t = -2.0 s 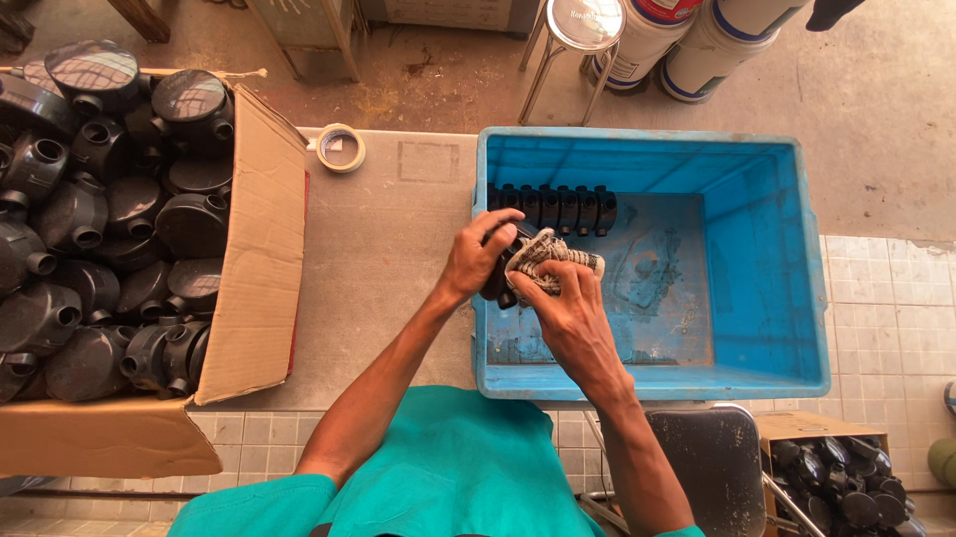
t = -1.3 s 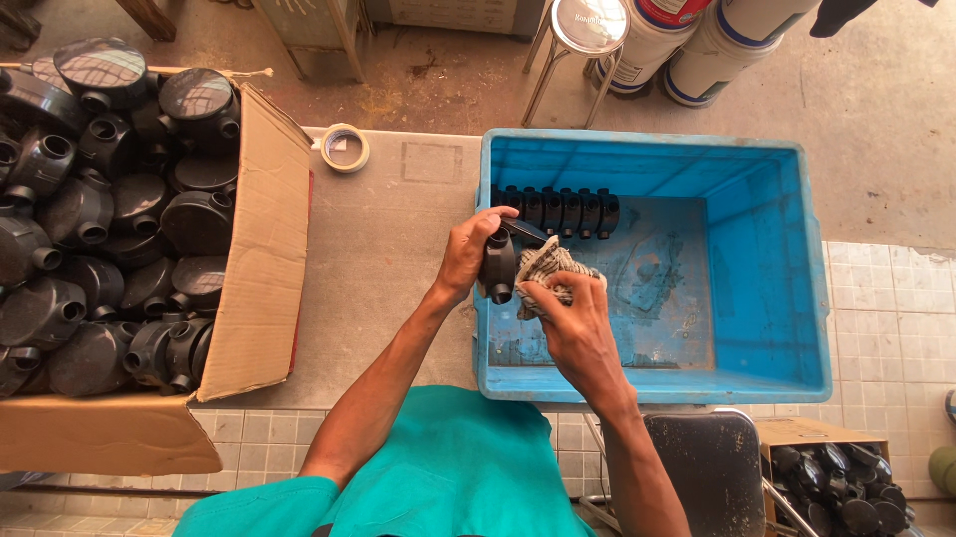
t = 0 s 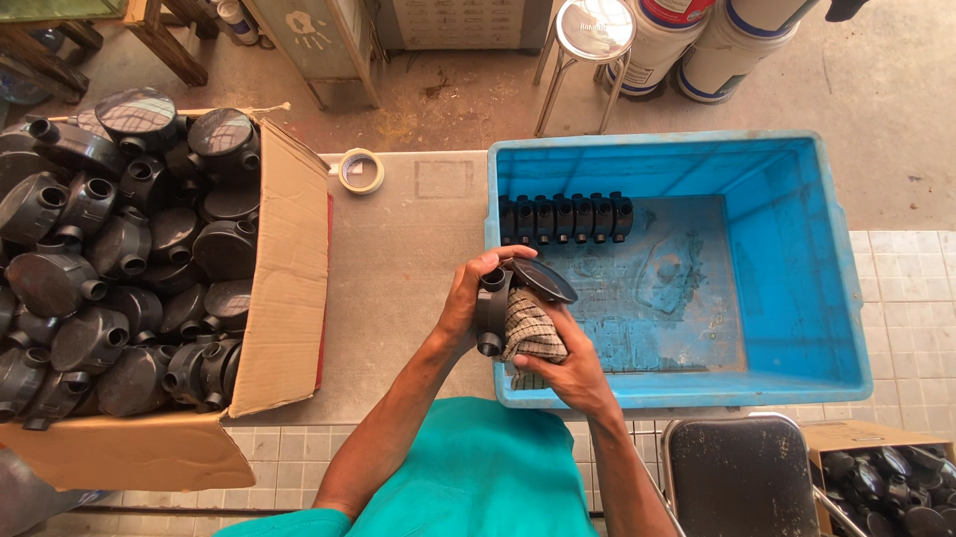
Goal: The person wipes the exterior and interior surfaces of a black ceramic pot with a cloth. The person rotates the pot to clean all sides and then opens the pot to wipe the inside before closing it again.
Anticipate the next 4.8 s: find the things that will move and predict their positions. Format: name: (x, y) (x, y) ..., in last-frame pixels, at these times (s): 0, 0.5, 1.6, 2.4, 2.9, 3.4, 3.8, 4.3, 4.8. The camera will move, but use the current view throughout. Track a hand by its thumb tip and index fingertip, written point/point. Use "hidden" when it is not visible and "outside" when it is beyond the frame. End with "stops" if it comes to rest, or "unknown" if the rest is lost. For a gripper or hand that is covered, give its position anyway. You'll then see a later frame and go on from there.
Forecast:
black round pot with hinged lid: (493, 309) (498, 293) (504, 288) (495, 307) (490, 307) (486, 308) (499, 311) (511, 309) (510, 308)
beige checkered cloth: (532, 331) (551, 339) (546, 314) (538, 325) (529, 342) (544, 346) (528, 368) (534, 345) (540, 342)
left hand: (496, 263)/(537, 255) (486, 255)/(505, 240) (498, 272)/(501, 240) (490, 293)/(499, 254) (478, 286)/(494, 253) (475, 285)/(493, 255) (492, 289)/(506, 263) (512, 291)/(515, 261) (497, 280)/(513, 254)
right hand: (509, 365)/(526, 303) (532, 348)/(560, 327) (535, 332)/(547, 300) (543, 343)/(565, 341) (509, 371)/(523, 324) (536, 343)/(544, 321) (522, 353)/(526, 323) (529, 341)/(538, 314) (529, 338)/(541, 306)

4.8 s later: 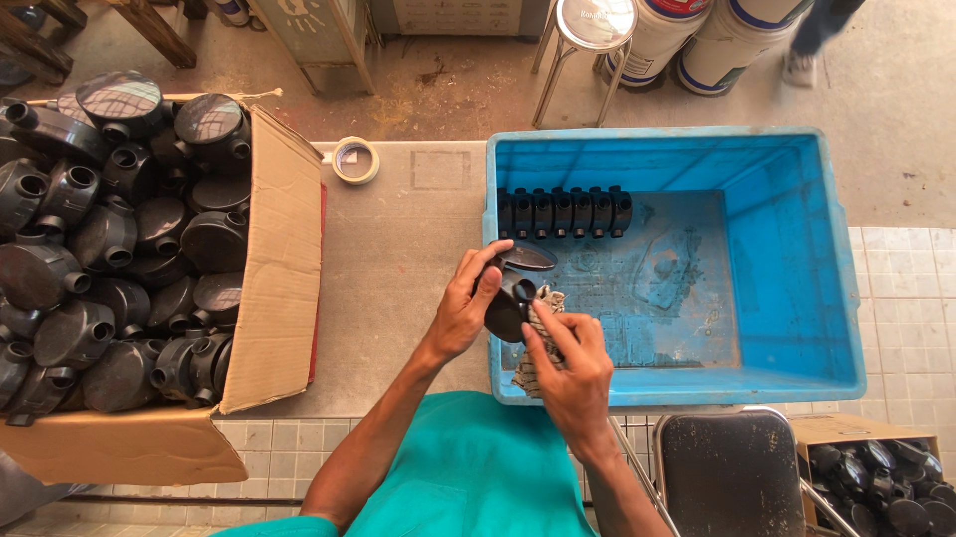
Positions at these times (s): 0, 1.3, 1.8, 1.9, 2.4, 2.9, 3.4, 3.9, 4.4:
black round pot with hinged lid: (508, 307) (516, 283) (509, 282) (506, 283) (510, 287) (514, 292) (512, 291) (504, 272) (511, 268)
beige checkered cloth: (538, 343) (553, 315) (554, 327) (552, 326) (569, 314) (574, 284) (567, 292) (548, 337) (539, 326)
left hand: (495, 279)/(511, 252) (516, 286)/(505, 239) (492, 270)/(497, 240) (488, 268)/(495, 242) (500, 270)/(515, 247) (506, 272)/(520, 252) (504, 271)/(520, 254) (485, 256)/(498, 235) (508, 284)/(497, 243)
right hand: (526, 338)/(540, 306) (554, 307)/(551, 282) (564, 306)/(551, 296) (562, 310)/(547, 300) (571, 301)/(555, 296) (558, 311)/(535, 307) (566, 311)/(544, 307) (563, 306)/(552, 294) (552, 303)/(557, 278)

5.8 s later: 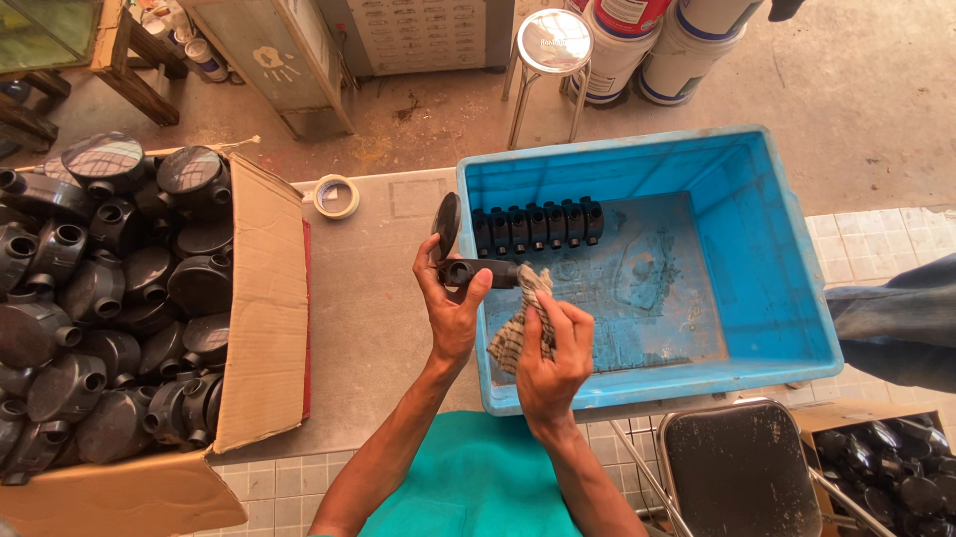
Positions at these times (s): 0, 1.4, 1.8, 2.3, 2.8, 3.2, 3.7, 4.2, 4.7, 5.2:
beige checkered cloth: (518, 328) (522, 323) (530, 292) (500, 310) (517, 300) (522, 296) (515, 296) (515, 300) (518, 301) (504, 334)
left hand: (488, 279)/(436, 245) (448, 264)/(457, 243) (448, 261)/(473, 254) (442, 260)/(473, 256) (432, 264)/(468, 263) (444, 265)/(480, 264) (435, 264)/(465, 259) (426, 263)/(463, 262) (432, 266)/(471, 262) (433, 266)/(475, 265)
right hand: (532, 315)/(540, 296) (544, 299)/(545, 276) (511, 310)/(494, 284) (506, 310)/(496, 284) (490, 316)/(486, 289) (487, 313)/(479, 290) (500, 311)/(484, 286) (509, 314)/(493, 289) (504, 322)/(487, 298) (511, 311)/(507, 284)

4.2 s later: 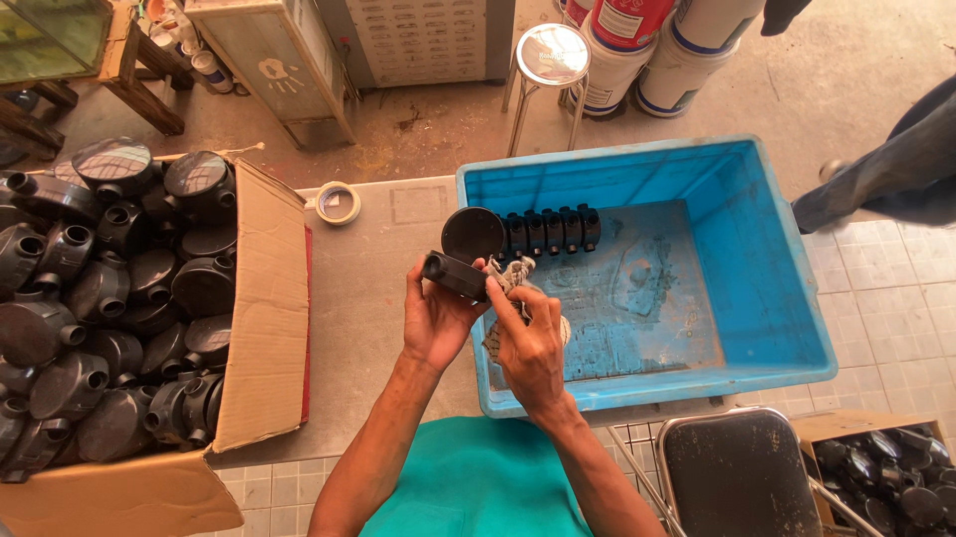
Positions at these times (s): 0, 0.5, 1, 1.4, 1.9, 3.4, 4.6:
black round pot with hinged lid: (456, 276) (461, 276) (462, 280) (486, 283) (488, 291) (483, 274) (495, 265)
beige checkered cloth: (511, 300) (514, 300) (500, 332) (521, 346) (522, 355) (517, 300) (523, 313)
left hand: (425, 264)/(461, 264) (431, 268)/(469, 264) (431, 268)/(473, 267) (459, 277)/(488, 323) (504, 342)/(475, 256) (498, 319)/(472, 247) (504, 306)/(482, 239)
right hand: (505, 314)/(489, 288) (501, 321)/(484, 297) (507, 310)/(503, 283) (508, 304)/(501, 299) (512, 310)/(501, 306) (518, 325)/(489, 305) (526, 314)/(505, 293)

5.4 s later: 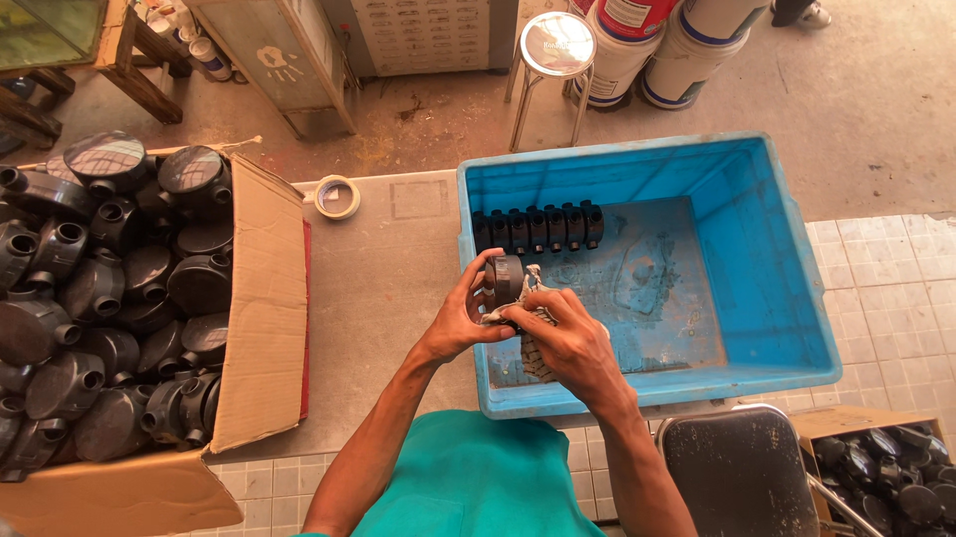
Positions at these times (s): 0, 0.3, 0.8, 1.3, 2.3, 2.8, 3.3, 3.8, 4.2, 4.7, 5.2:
black round pot with hinged lid: (503, 283) (500, 281) (492, 285) (495, 281) (480, 278) (480, 285) (491, 282) (486, 292) (487, 292) (494, 292) (490, 280)
beige checkered cloth: (533, 325) (533, 329) (555, 331) (520, 349) (500, 355) (509, 362) (502, 338) (511, 333) (496, 335) (525, 342) (487, 368)
left hand: (520, 342)/(500, 254) (516, 342)/(496, 250) (503, 339)/(486, 249) (508, 338)/(486, 250) (477, 303)/(460, 254) (473, 285)/(474, 254) (474, 288)/(468, 263) (470, 294)/(483, 273) (484, 302)/(487, 284) (480, 303)/(485, 274) (469, 287)/(491, 264)
right hand: (530, 321)/(509, 320) (533, 321)/(512, 318) (559, 300)/(544, 291) (519, 324)/(506, 315) (522, 319)/(522, 310) (513, 317)/(494, 304) (506, 305)/(529, 280) (499, 318)/(506, 289) (500, 317)/(519, 292) (550, 309)/(550, 293) (493, 321)/(492, 311)

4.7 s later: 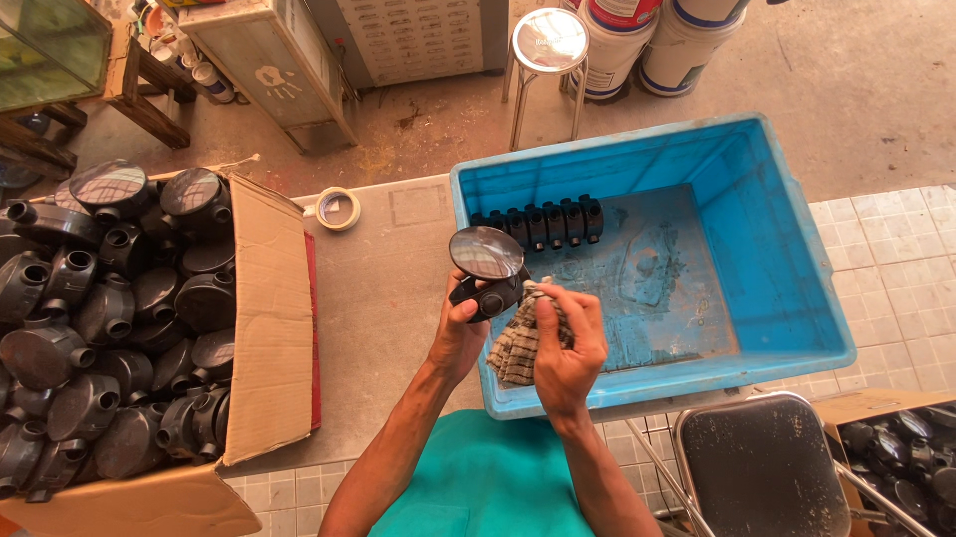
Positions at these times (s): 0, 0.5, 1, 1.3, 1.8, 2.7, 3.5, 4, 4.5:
black round pot with hinged lid: (490, 292) (487, 281) (490, 284) (484, 290) (483, 297) (480, 301) (469, 292) (491, 303) (491, 298)
beige checkered cloth: (520, 340) (484, 368) (488, 350) (501, 348) (505, 353) (504, 354) (517, 364) (535, 357) (532, 355)
left hand: (475, 304)/(481, 275) (466, 289)/(488, 265) (469, 295)/(485, 272) (460, 301)/(481, 276) (469, 310)/(482, 281) (446, 310)/(485, 290) (427, 300)/(476, 288) (446, 286)/(514, 297) (483, 293)/(491, 287)
right hand: (543, 307)/(542, 290) (489, 321)/(486, 311) (500, 313)/(505, 300) (517, 310)/(517, 295) (509, 320)/(498, 302) (516, 318)/(509, 296) (519, 339)/(506, 316) (527, 318)/(536, 295) (545, 314)/(541, 293)

